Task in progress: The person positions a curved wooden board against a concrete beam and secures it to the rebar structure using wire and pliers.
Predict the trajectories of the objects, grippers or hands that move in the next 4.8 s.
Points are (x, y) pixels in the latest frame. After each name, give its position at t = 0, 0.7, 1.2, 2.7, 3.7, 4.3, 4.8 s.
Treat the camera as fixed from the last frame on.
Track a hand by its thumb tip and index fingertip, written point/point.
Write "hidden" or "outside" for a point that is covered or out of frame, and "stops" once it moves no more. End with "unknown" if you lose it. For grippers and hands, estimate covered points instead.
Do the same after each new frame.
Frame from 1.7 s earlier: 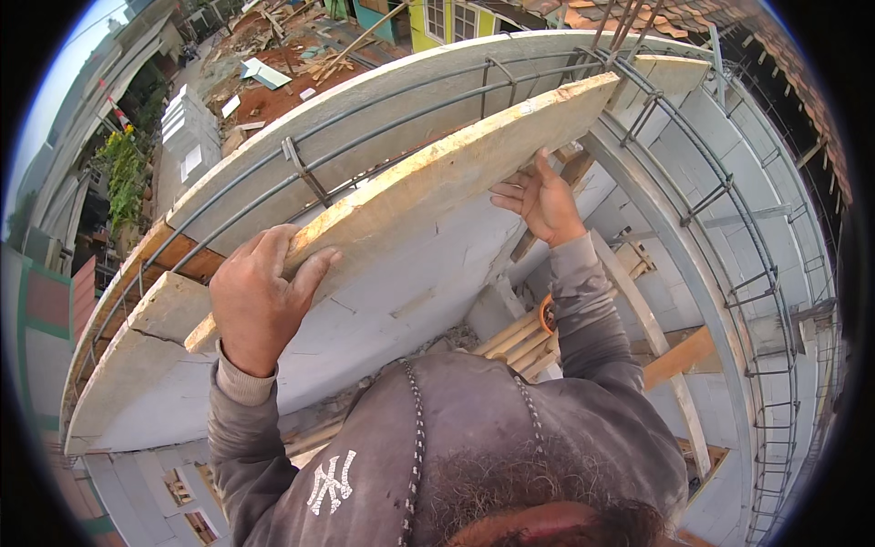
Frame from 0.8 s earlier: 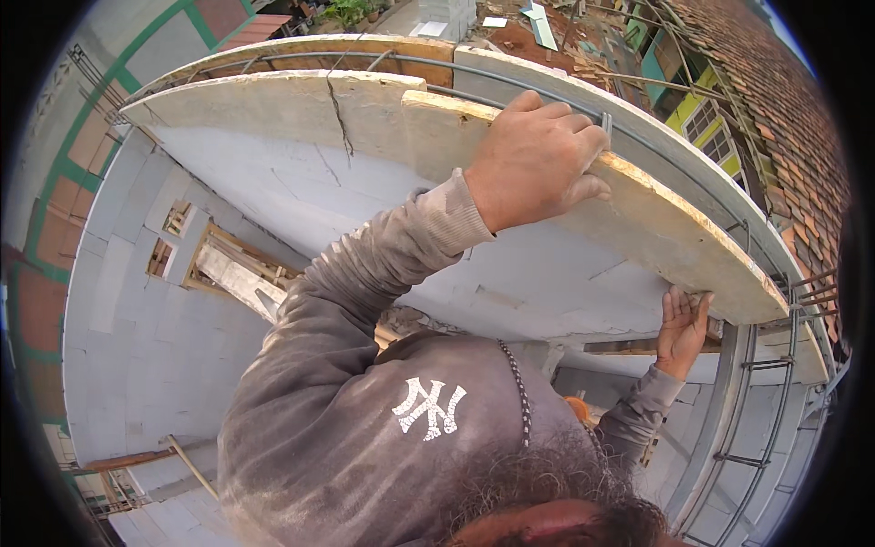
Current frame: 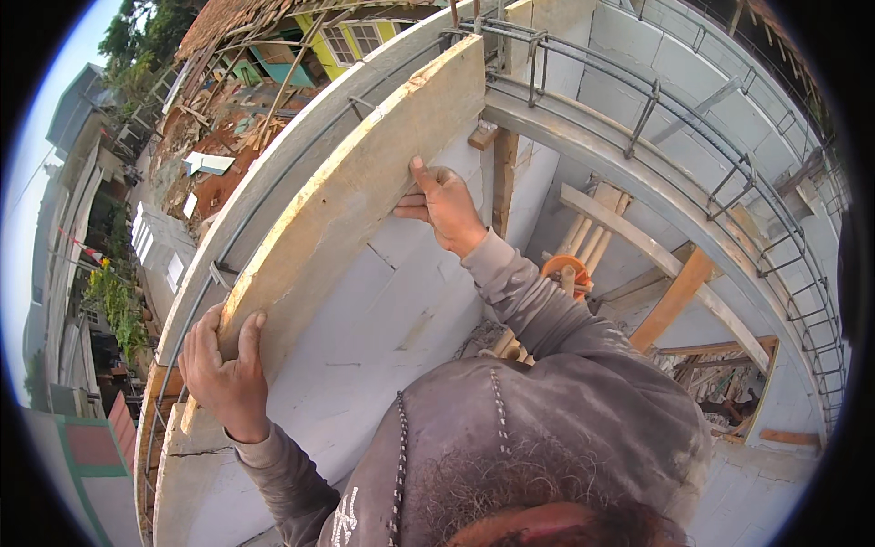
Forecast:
long pale wooden board: (349, 191) (321, 220) (296, 256) (269, 282) (276, 296) (276, 292) (287, 281)
left hand: (255, 318)/(220, 310) (257, 301)/(220, 290) (261, 315)/(213, 301) (210, 407)/(173, 393) (209, 382)/(191, 385) (193, 372)/(192, 383) (187, 379)/(191, 386)
right hand: (416, 158)/(411, 182) (395, 144)/(429, 104) (367, 169)/(355, 115) (394, 128)/(381, 79) (379, 136)/(374, 84) (362, 144)/(369, 100) (417, 168)/(431, 171)

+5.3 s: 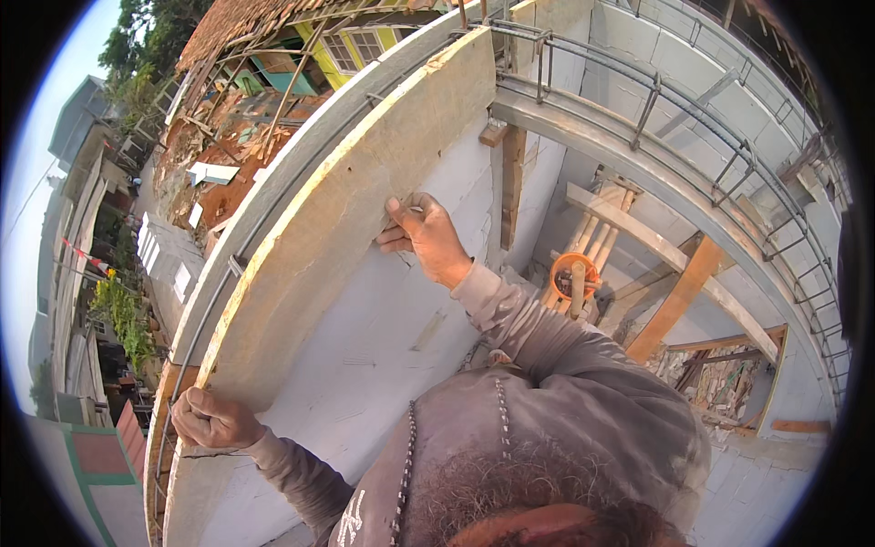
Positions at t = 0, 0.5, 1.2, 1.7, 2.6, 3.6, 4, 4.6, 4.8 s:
long pale wooden board: (335, 212) (343, 172) (338, 171) (340, 211) (317, 244) (324, 229) (376, 162) (384, 150) (384, 153)
left hand: (187, 386)/(201, 396) (176, 399)/(182, 398) (164, 408)/(175, 403) (181, 386)/(199, 404) (198, 360)/(199, 381) (204, 345)/(204, 359) (373, 201)/(322, 152) (361, 192)/(316, 154) (360, 192)/(314, 154)
right hand: (392, 199)/(396, 211) (379, 206)/(388, 217) (377, 207)/(384, 217) (395, 191)/(399, 216) (450, 134)/(446, 144) (395, 196)/(443, 154) (383, 202)/(445, 154) (458, 139)/(481, 117) (459, 139)/(477, 117)

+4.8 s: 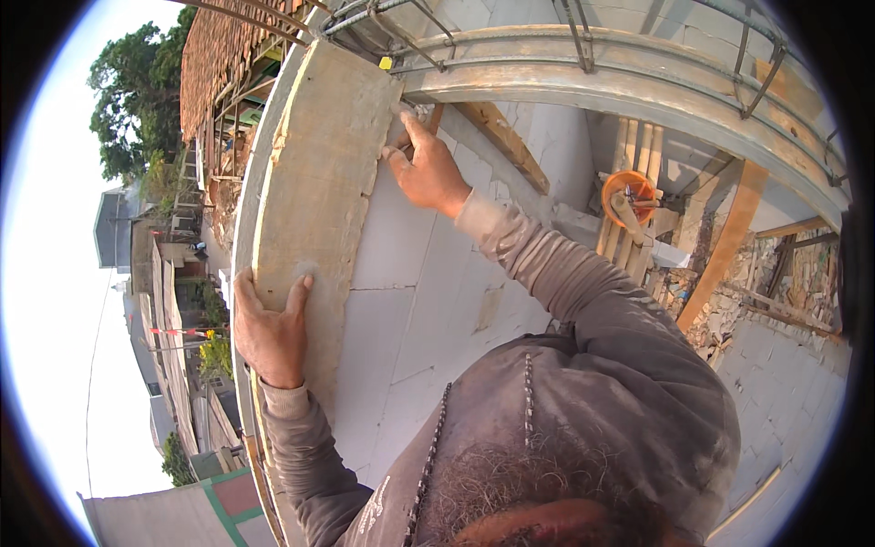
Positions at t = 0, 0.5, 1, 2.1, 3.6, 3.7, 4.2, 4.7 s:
long pale wooden board: (312, 226) (305, 229) (348, 217) (604, 344) (631, 292) (617, 269) (544, 288) (548, 303)
left hand: (304, 279)/(252, 270) (301, 279)/(252, 272) (302, 308)/(281, 308) (563, 333)/(558, 286) (621, 304)/(613, 275) (603, 287)/(592, 265) (547, 280)/(538, 271) (547, 296)/(536, 288)
right hand: (391, 152)/(402, 114) (404, 110)/(404, 98) (444, 80)/(451, 71) (684, 404)/(696, 375) (676, 279)/(675, 266) (673, 259)/(672, 250) (664, 220)/(671, 219) (651, 208)/(661, 209)

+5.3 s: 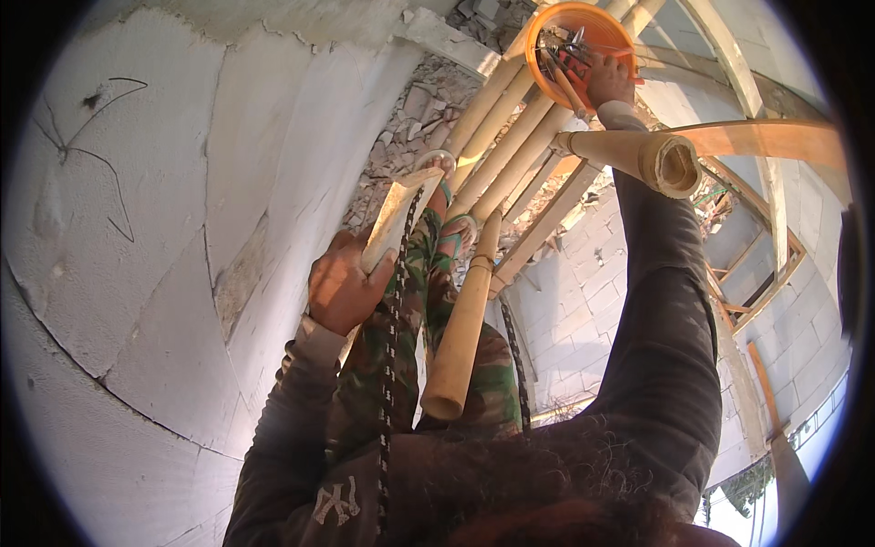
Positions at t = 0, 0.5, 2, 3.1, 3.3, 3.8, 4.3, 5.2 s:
long pale wooden board: (380, 246) (401, 250) outside outside outside outside outside outside
long-handled metal pincers: (585, 57) (678, 189) outside (601, 434) (606, 465) outside hidden outside
right hand: (595, 73)/(598, 62) (661, 218)/(649, 211) outside (612, 438)/(612, 407) (637, 465)/(648, 446) outside unknown

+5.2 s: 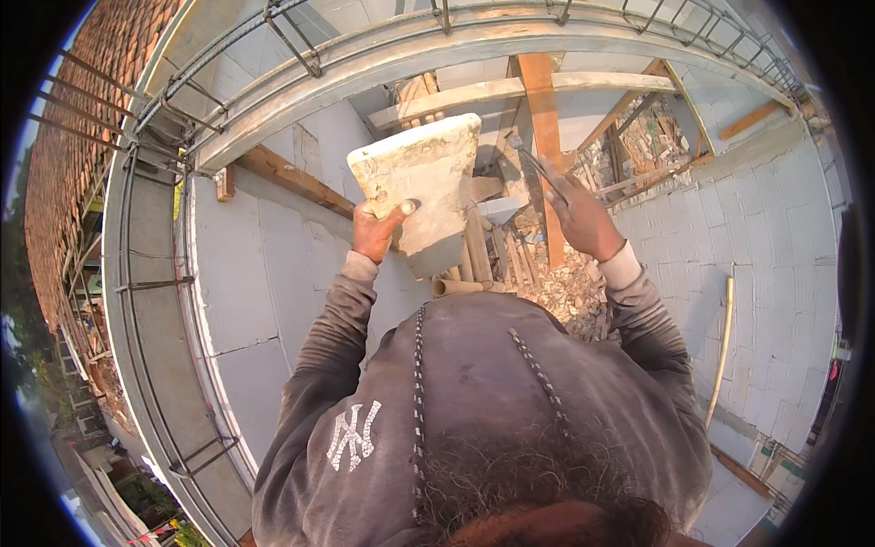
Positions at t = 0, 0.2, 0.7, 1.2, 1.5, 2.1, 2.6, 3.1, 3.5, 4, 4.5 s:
long pale wooden board: (431, 212) (426, 214) (432, 210) (423, 213) (420, 219) (423, 219) (433, 198) (414, 218) (415, 221) (431, 227) (421, 227)
long-handled metal pincers: (547, 178) (547, 148) (553, 150) (536, 157) (537, 162) (547, 165) (546, 148) (534, 186) (516, 193) (548, 194) (539, 227)
left hand: (409, 206)/(407, 194) (401, 193)/(402, 184) (404, 187)/(407, 180) (401, 194)/(402, 187) (399, 198)/(401, 190) (409, 198)/(410, 190) (430, 181)/(417, 179) (402, 197)/(396, 192) (406, 200)/(396, 199) (425, 205)/(417, 204) (413, 203)/(411, 196)
right hand: (547, 196)/(543, 160) (569, 173)/(558, 121) (565, 177)/(558, 120) (556, 188)/(536, 137) (555, 188)/(521, 142) (564, 183)/(541, 136) (534, 158)/(537, 146) (533, 189)/(516, 149) (534, 206)/(510, 164) (556, 216)/(545, 171) (533, 231)/(522, 202)

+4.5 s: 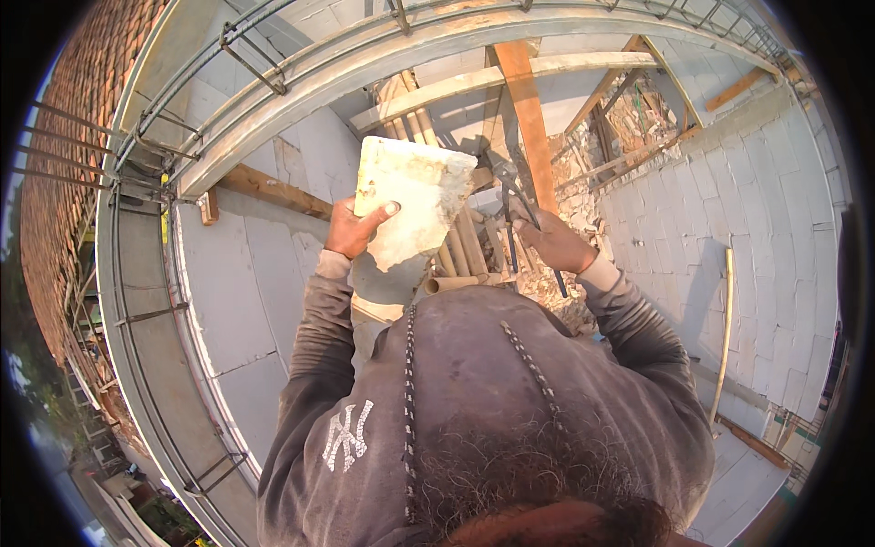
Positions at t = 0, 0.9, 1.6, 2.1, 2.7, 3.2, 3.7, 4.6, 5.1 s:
long pale wooden board: (405, 230) (409, 233) (413, 232) (415, 233) (421, 229) (412, 216) (390, 245) (400, 240) (402, 232)
long-handled metal pincers: (522, 219) (521, 193) (523, 191) (528, 186) (530, 189) (515, 176) (531, 221) (472, 210) (475, 193)
left hand: (394, 207)/(392, 200) (398, 214)/(395, 209) (402, 214)/(399, 208) (404, 216)/(402, 214) (411, 214)/(406, 209) (401, 191)/(394, 190) (381, 232)/(374, 225) (395, 244)/(385, 237) (403, 241)/(389, 228)
right hand: (517, 224)/(503, 195) (526, 210)/(504, 160) (536, 206)/(512, 155) (539, 195)/(526, 154) (536, 202)/(535, 176) (505, 171)/(507, 162) (525, 222)/(514, 195) (472, 220)/(447, 196) (472, 192)/(449, 167)

